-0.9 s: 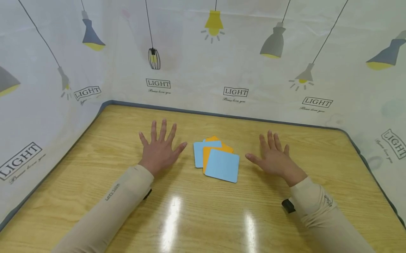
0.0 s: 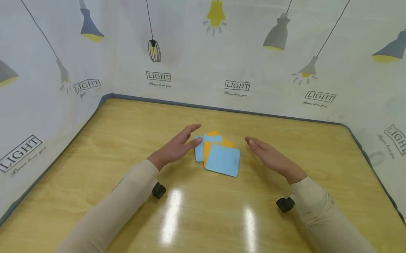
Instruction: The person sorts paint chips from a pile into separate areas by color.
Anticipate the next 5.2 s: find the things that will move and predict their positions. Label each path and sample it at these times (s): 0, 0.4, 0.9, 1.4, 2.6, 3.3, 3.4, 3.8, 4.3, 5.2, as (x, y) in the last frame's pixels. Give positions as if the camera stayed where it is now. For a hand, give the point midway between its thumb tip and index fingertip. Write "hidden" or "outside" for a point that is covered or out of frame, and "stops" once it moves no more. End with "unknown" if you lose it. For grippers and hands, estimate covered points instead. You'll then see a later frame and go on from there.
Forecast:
light blue square paint chip: (223, 160) (223, 160) (224, 159) (224, 159) (224, 158) (229, 157) (234, 159) (263, 179) (281, 196) (278, 199)
left hand: (202, 132) (211, 149) (211, 154) (211, 154) (212, 154) (217, 154) (221, 155) (246, 174) (260, 192) (258, 186)
right hand: (246, 140) (243, 143) (236, 154) (236, 160) (234, 159) (240, 160) (245, 161) (272, 178) (287, 194) (284, 191)

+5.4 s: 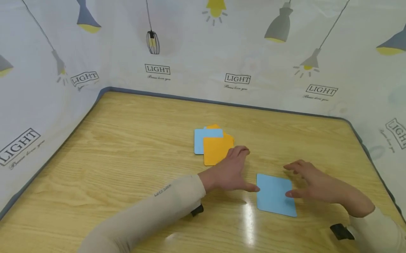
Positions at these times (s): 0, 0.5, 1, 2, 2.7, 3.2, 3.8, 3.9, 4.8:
orange square paint chip: (218, 150) (218, 150) (219, 151) (219, 152) (209, 153) (195, 166) (183, 176) (182, 177) (181, 179)
left hand: (252, 167) (215, 143) (205, 147) (206, 149) (196, 151) (182, 163) (171, 172) stops
right hand: (280, 177) (242, 150) (229, 148) (229, 150) (221, 153) (208, 164) (197, 176) (197, 177) (195, 180)

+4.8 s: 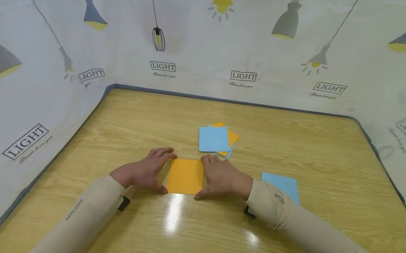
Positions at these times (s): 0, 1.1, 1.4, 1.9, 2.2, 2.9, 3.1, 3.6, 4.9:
light blue square paint chip: (214, 139) (214, 139) (214, 139) (214, 139) (214, 139) (217, 137) (217, 137) (218, 138) (226, 139)
left hand: (174, 171) (178, 166) (184, 151) (200, 141) (202, 140) (204, 139) (204, 139) (204, 139) (211, 138)
right hand: (200, 178) (202, 172) (216, 149) (230, 141) (227, 140) (224, 140) (224, 141) (226, 141) (236, 140)

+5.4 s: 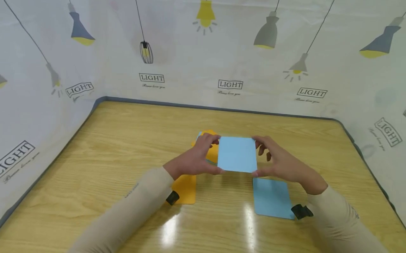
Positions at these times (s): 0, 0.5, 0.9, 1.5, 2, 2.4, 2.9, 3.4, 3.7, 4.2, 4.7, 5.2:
light blue square paint chip: (237, 154) (256, 171) (270, 186) (270, 196) (268, 198) (267, 197) (266, 196) (254, 197) stops
orange square paint chip: (213, 152) (213, 152) (213, 152) (213, 152) (213, 152) (213, 152) (213, 152) (213, 152) (213, 152) (213, 152) (204, 144) (204, 143)
left hand: (221, 152) (240, 169) (253, 182) (251, 195) (249, 197) (248, 197) (248, 195) (236, 166) (215, 145) (203, 141) stops
right hand: (249, 153) (270, 170) (282, 185) (280, 195) (278, 192) (277, 187) (276, 185) (266, 168) (247, 156) (223, 151) (219, 151) (218, 150)

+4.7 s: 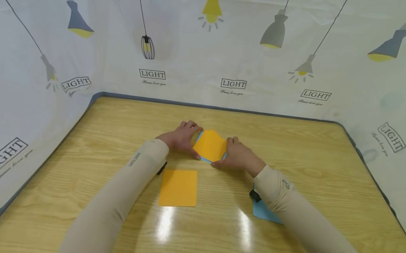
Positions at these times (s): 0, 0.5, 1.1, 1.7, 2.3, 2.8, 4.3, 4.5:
orange square paint chip: (211, 146) (211, 146) (211, 146) (211, 146) (211, 146) (209, 145) (177, 184) (177, 187)
left hand: (203, 142) (204, 143) (204, 144) (203, 144) (203, 144) (199, 142) (167, 181) (168, 183)
right hand: (221, 152) (220, 151) (220, 151) (220, 150) (221, 151) (221, 147) (192, 180) (191, 184)

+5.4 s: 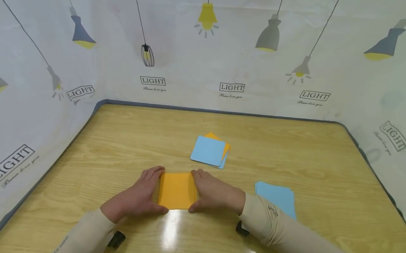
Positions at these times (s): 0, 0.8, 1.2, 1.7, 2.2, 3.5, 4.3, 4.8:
right hand: (191, 188) (192, 188) (192, 181) (215, 156) (222, 152) (218, 152) (218, 151) (225, 149)

